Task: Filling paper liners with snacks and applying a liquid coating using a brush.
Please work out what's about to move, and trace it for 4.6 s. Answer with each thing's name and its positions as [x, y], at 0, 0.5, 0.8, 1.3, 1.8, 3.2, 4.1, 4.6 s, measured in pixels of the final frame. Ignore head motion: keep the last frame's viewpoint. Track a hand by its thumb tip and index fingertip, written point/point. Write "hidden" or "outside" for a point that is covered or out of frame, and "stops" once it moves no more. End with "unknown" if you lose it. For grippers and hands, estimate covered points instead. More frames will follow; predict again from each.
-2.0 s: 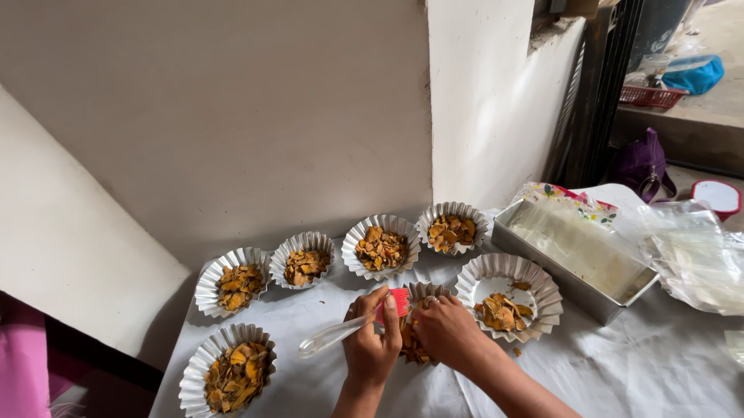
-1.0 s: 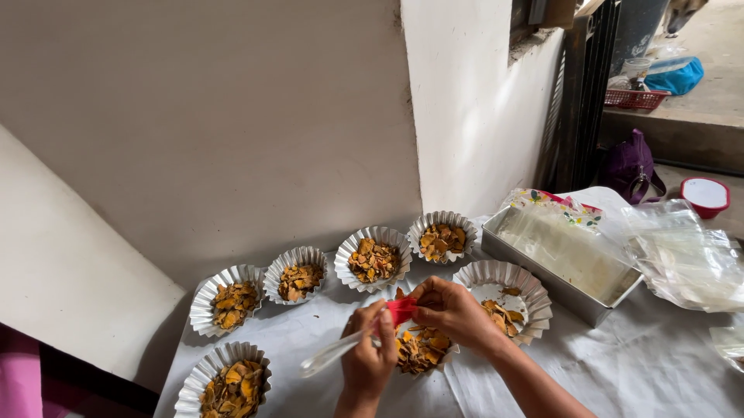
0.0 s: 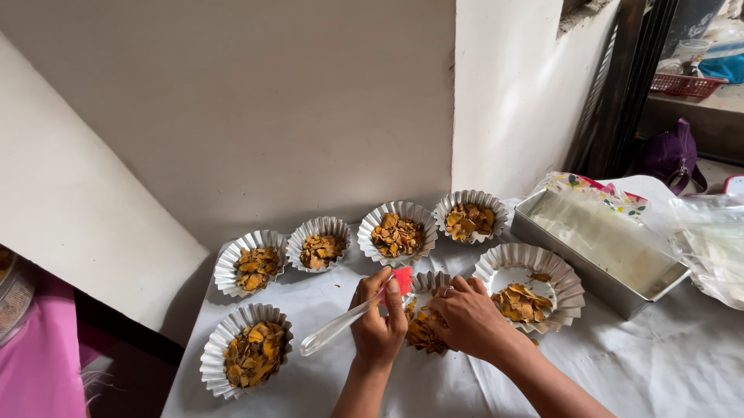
red silicone brush with clear handle: [357, 311] [361, 309] [367, 311] [369, 292] [373, 286] [359, 300] [376, 300] [368, 297]
left hand: [392, 285]/[388, 272] [395, 287]/[393, 274] [406, 293]/[408, 280] [398, 283]/[398, 273] [400, 281]/[397, 269] [396, 287]/[400, 276] [406, 284]/[405, 275] [399, 281]/[397, 271]
right hand: [427, 318]/[444, 324] [437, 320]/[443, 320] [437, 303]/[437, 306] [496, 282]/[504, 289] [441, 304]/[448, 299] [423, 289]/[413, 288] [520, 277]/[541, 283] [428, 329]/[438, 332]

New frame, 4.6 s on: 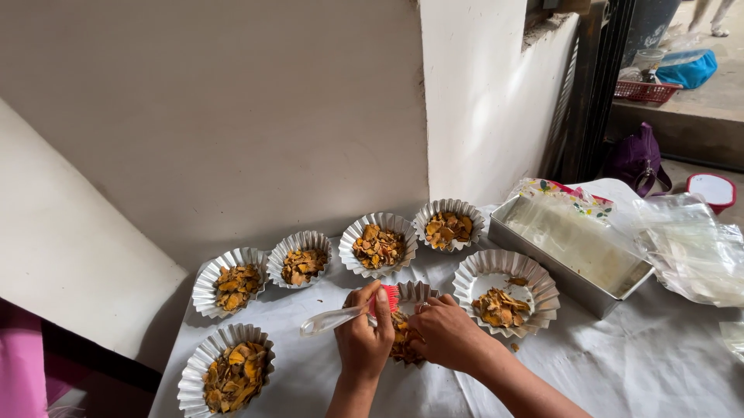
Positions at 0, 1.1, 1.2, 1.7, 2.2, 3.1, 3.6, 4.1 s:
red silicone brush with clear handle: [351, 312] [360, 313] [345, 317] [347, 316] [348, 317] [338, 326] [367, 311] [361, 299]
orange-brown snack chip: hidden hidden hidden hidden hidden [418, 301] [418, 280] [481, 288]
left hand: [382, 294]/[379, 284] [385, 297]/[384, 286] [375, 295]/[373, 284] [379, 295]/[377, 284] [381, 295]/[378, 284] [380, 302]/[384, 289] [400, 304]/[399, 300] [386, 293]/[385, 284]
right hand: [414, 340]/[424, 343] [416, 293]/[404, 278] [426, 289]/[412, 273] [457, 284]/[449, 271] [415, 330]/[425, 338] [421, 287]/[412, 281] [429, 282]/[420, 277] [467, 287]/[458, 278]

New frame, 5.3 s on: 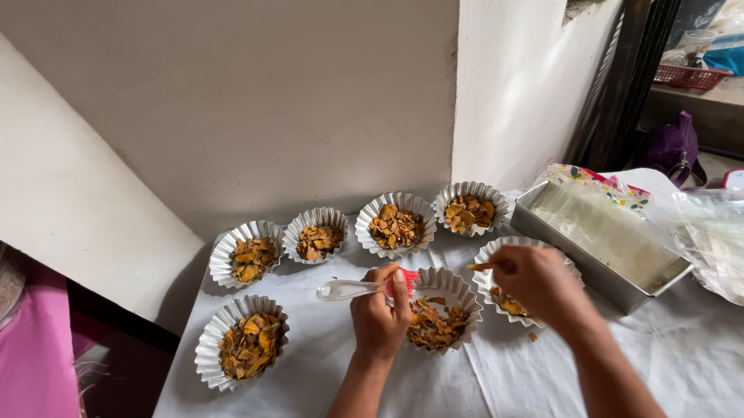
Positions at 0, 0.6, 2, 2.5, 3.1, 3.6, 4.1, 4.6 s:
right hand: [501, 274]/[487, 270] [440, 320]/[443, 320] [523, 286]/[519, 289] [422, 315]/[431, 321] [433, 281]/[425, 282] [524, 257]/[519, 261] [455, 290]/[453, 276] [433, 316]/[446, 318]

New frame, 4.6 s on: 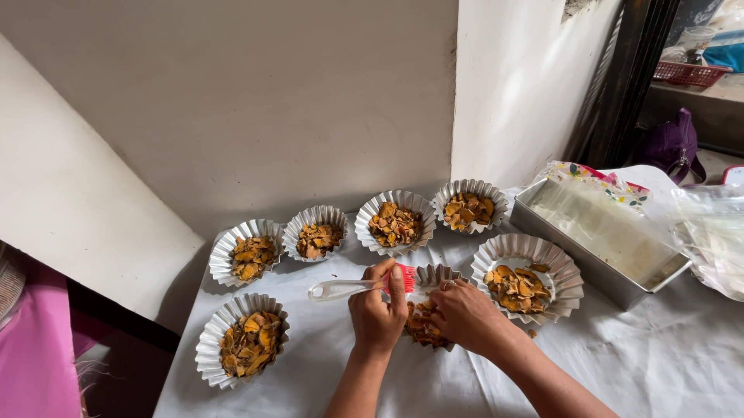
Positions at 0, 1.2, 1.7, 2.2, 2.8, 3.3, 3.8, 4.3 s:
red silicone brush with clear handle: [364, 284] [362, 284] [340, 284] [338, 283] [349, 283] [355, 293] [378, 293] [375, 286]
orange-brown snack chip: hidden [440, 275] [460, 264] [490, 268] hidden hidden hidden hidden
left hand: [396, 272]/[394, 262] [396, 275]/[400, 268] [381, 272]/[386, 264] [379, 270]/[384, 263] [387, 271]/[389, 262] [396, 280]/[400, 268] [407, 279]/[406, 268] [404, 274]/[403, 263]
right hand: [433, 314]/[446, 316] [440, 276]/[435, 280] [467, 265]/[460, 266] [486, 272]/[485, 273] [441, 295]/[450, 299] [429, 295]/[435, 299] [447, 282]/[451, 284] [453, 299]/[452, 296]

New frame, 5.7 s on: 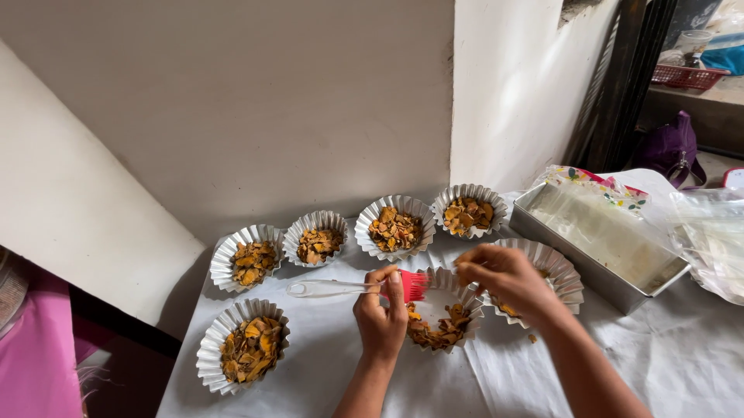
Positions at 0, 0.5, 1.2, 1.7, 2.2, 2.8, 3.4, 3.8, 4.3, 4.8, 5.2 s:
red silicone brush with clear handle: [358, 288] [346, 286] [366, 303] [364, 300] [359, 291] [352, 302] [366, 297] [364, 293] [358, 292] [379, 288] [361, 284]
orange-brown snack chip: hidden hidden hidden hidden hidden hidden hidden hidden hidden [438, 275] [522, 275]
left hand: [393, 278]/[397, 271] [381, 274]/[383, 266] [398, 284]/[400, 273] [396, 281]/[397, 271] [391, 275]/[391, 266] [391, 283]/[392, 269] [398, 280]/[397, 267] [395, 277]/[395, 267] [397, 279]/[399, 268] [410, 281]/[411, 273] [394, 273]/[395, 266]
right hand: [460, 270]/[456, 272] [428, 305]/[422, 294] [437, 281]/[437, 293] [526, 270]/[538, 271] [431, 328]/[430, 311] [428, 291]/[425, 295] [526, 280]/[549, 299] [433, 329]/[441, 329] [439, 298]/[434, 298] [438, 283]/[434, 283] [528, 281]/[529, 275]

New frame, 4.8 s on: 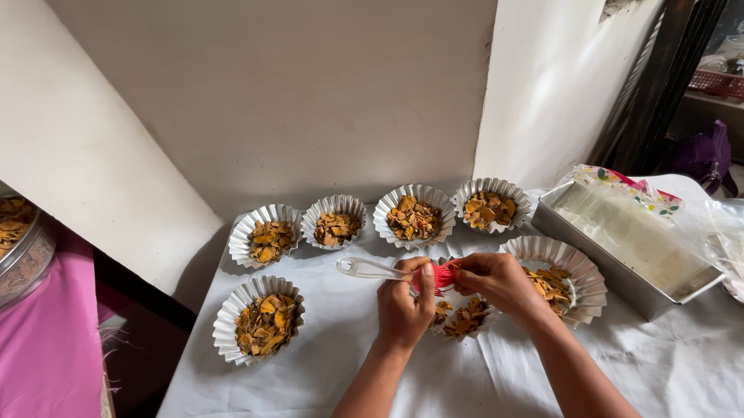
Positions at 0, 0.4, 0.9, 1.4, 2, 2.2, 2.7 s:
red silicone brush with clear handle: [395, 274] [377, 269] [379, 268] [378, 267] [380, 273] stops
orange-brown snack chip: [453, 267] [540, 273] hidden hidden hidden hidden hidden
left hand: [428, 269]/[428, 261] [411, 261]/[412, 253] stops
right hand: [454, 274]/[448, 275] [546, 280]/[547, 274] [465, 309]/[454, 294] [445, 291]/[443, 287] [452, 266]/[440, 262] [446, 271]/[436, 269] [450, 267]/[442, 265]

